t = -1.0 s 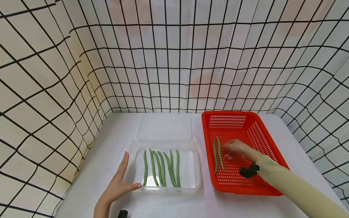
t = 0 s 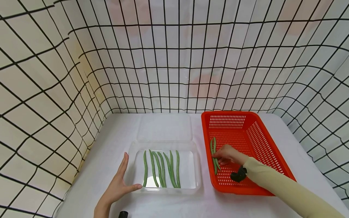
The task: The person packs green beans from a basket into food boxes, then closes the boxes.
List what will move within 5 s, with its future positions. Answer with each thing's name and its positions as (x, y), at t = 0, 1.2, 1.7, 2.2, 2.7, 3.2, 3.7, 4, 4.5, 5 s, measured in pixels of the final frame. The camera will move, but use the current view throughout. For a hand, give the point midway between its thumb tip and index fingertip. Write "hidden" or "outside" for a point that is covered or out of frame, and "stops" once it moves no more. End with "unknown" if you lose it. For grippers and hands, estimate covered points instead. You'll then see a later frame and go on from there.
green bean: (214, 154) (197, 136) (176, 154) (176, 159) (175, 168) stops
green bean: (213, 156) (213, 156) (213, 156) (213, 156) (213, 156) (213, 156) (213, 156) (213, 156) (213, 156) (218, 149)
right hand: (216, 157) (199, 140) (178, 158) (178, 163) (183, 154) (214, 135) (222, 149) (215, 152) (212, 152) (217, 142)

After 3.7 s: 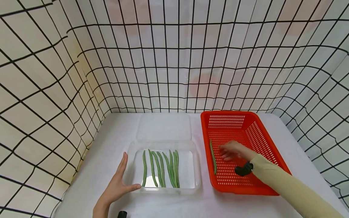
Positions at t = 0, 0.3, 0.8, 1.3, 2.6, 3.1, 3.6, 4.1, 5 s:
green bean: (213, 156) (213, 156) (212, 156) (217, 149) (178, 162) (181, 169) stops
right hand: (221, 149) (214, 151) (211, 152) (217, 142) (178, 154) (181, 154) (186, 135) (180, 116) (182, 128)

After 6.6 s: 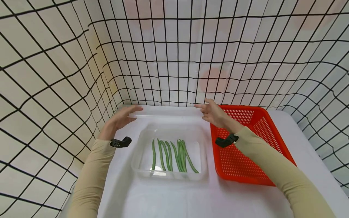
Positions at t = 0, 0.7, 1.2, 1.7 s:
clear plastic food box lid: (169, 114) (166, 143) (168, 153) (170, 151)
left hand: (142, 106) (145, 148) (146, 159) (148, 158)
right hand: (201, 104) (188, 152) (188, 163) (190, 163)

